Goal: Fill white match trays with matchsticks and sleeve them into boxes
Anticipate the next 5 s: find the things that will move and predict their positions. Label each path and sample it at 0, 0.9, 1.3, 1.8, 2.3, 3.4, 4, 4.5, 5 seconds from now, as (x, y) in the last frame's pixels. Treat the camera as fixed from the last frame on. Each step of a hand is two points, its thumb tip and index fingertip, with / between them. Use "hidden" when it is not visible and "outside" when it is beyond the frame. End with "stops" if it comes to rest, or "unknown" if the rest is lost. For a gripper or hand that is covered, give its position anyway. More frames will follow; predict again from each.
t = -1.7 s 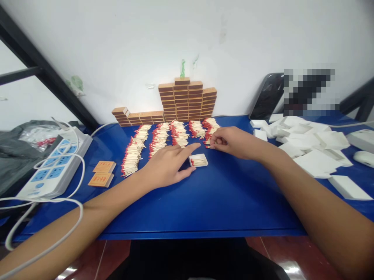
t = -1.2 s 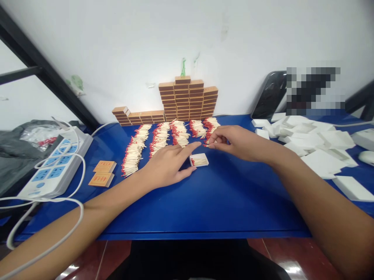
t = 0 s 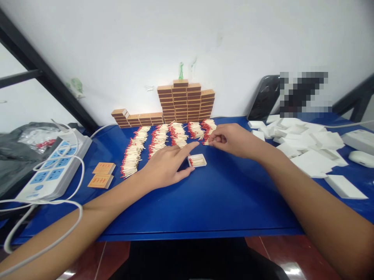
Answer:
small bunch of red-tipped matchsticks: (207, 144) (207, 147) (207, 147) (207, 148) (207, 148) (201, 152) (197, 158) hidden hidden
right hand: (212, 143)/(211, 146) (210, 146)/(210, 149) (211, 147)/(211, 149) (210, 147)/(211, 150) (209, 146)/(210, 150) (203, 153)/(207, 154) (200, 156)/(202, 159) (203, 149)/(205, 153) (212, 147)/(215, 149)

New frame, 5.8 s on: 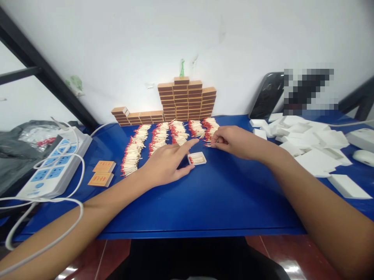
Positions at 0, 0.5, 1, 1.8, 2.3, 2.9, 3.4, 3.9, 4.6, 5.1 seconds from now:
small bunch of red-tipped matchsticks: (209, 145) (200, 155) (200, 155) (197, 156) hidden hidden hidden hidden hidden hidden
right hand: (212, 144)/(214, 149) (203, 153)/(207, 156) (207, 153)/(209, 154) (200, 152)/(204, 156) (217, 144)/(216, 147) (217, 144)/(221, 148) (216, 146)/(219, 147) (216, 142)/(215, 145) (213, 144)/(216, 148) (213, 147)/(216, 150)

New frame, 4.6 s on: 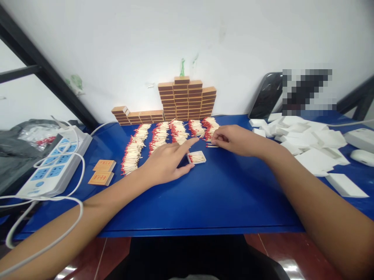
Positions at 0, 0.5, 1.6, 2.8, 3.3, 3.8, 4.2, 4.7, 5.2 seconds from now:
small bunch of red-tipped matchsticks: (212, 146) (212, 147) (205, 145) hidden hidden hidden hidden hidden hidden
right hand: (213, 143)/(216, 147) (213, 146)/(215, 150) (206, 145)/(210, 147) (214, 143)/(214, 144) (210, 143)/(211, 146) (208, 137)/(208, 140) (215, 142)/(212, 142) (213, 142)/(210, 141) (213, 142)/(216, 146)

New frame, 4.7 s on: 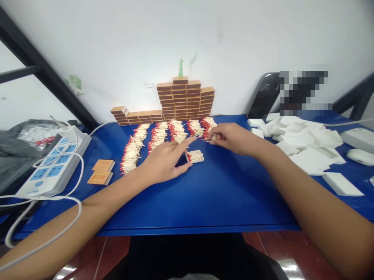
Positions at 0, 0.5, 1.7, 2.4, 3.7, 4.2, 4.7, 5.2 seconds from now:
small bunch of red-tipped matchsticks: (209, 141) (208, 143) (199, 153) (197, 155) (196, 156) hidden hidden hidden
left hand: (190, 162)/(198, 138) (190, 162)/(198, 137) (190, 163)/(197, 139) (190, 163)/(198, 139) (190, 163)/(197, 139) (191, 163)/(194, 155) (192, 163)/(193, 158) (191, 163)/(194, 155)
right hand: (212, 142)/(209, 141) (211, 142)/(214, 145) (200, 149)/(203, 152) (203, 154)/(205, 156) (200, 155)/(204, 158) (215, 138)/(222, 142) (210, 139)/(216, 143) (206, 144)/(217, 149)

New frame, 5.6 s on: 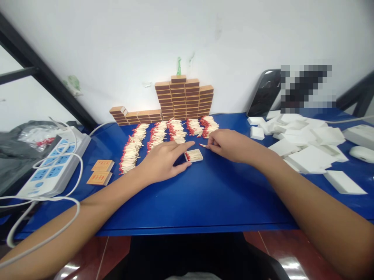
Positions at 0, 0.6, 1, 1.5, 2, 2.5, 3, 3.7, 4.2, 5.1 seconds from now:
small bunch of red-tipped matchsticks: (204, 145) (204, 149) (203, 146) (194, 153) (195, 153) (195, 154) (196, 155) hidden hidden hidden
left hand: (189, 162)/(194, 145) (188, 162)/(195, 140) (188, 162)/(194, 140) (189, 163)/(195, 139) (189, 163)/(195, 139) (189, 163)/(196, 140) (192, 163)/(192, 158) (190, 162)/(193, 149) (189, 162)/(193, 147) (189, 163)/(194, 146)
right hand: (208, 146)/(212, 150) (208, 149)/(211, 150) (207, 145)/(210, 149) (197, 151)/(199, 154) (201, 148)/(205, 153) (199, 149)/(198, 151) (198, 150)/(204, 154) (217, 138)/(218, 141) (214, 142)/(214, 144) (215, 141)/(216, 145)

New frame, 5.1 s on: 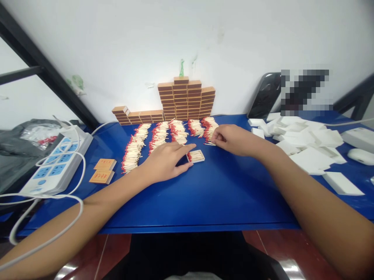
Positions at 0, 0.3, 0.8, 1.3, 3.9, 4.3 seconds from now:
small bunch of red-tipped matchsticks: (210, 144) (208, 144) (197, 154) (195, 156) hidden hidden
right hand: (216, 141)/(217, 146) (210, 145)/(213, 148) (201, 151)/(204, 155) (198, 153)/(201, 157) (204, 135)/(207, 138) (212, 95)/(215, 104)

